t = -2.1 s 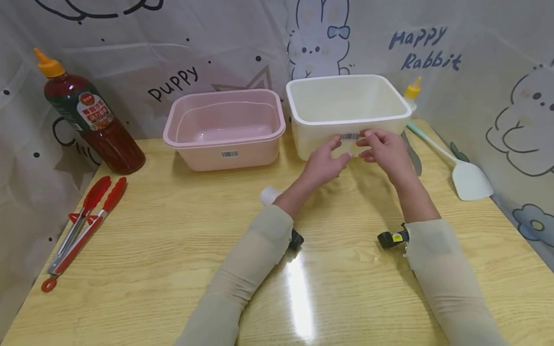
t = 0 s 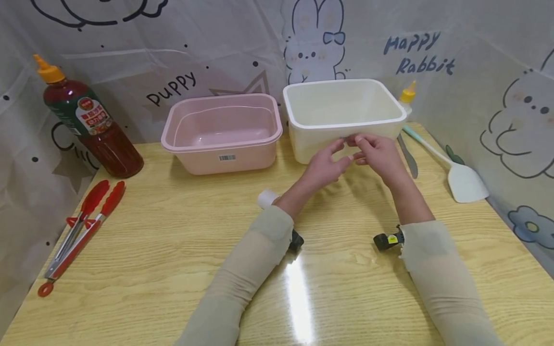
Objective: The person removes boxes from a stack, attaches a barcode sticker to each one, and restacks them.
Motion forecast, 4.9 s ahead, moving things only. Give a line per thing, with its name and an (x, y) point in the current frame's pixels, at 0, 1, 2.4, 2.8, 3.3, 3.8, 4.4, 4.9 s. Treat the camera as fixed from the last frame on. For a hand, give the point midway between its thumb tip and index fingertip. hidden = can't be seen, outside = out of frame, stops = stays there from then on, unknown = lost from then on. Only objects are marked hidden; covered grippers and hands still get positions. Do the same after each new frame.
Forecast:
left hand: (346, 147) (344, 147) (343, 145) (343, 145) (310, 141) (211, 104) (175, 111) (172, 116)
right hand: (351, 139) (349, 142) (352, 141) (351, 140) (336, 145) (338, 109) (373, 86) (389, 94)

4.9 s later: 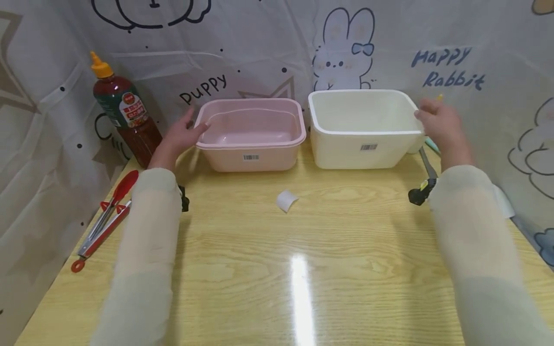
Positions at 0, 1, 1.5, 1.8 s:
white plastic box: (365, 129) (366, 129) (375, 107) hidden
barcode sticker: (369, 147) (371, 147) (385, 125) hidden
right hand: (415, 106) (412, 107) (420, 86) unknown

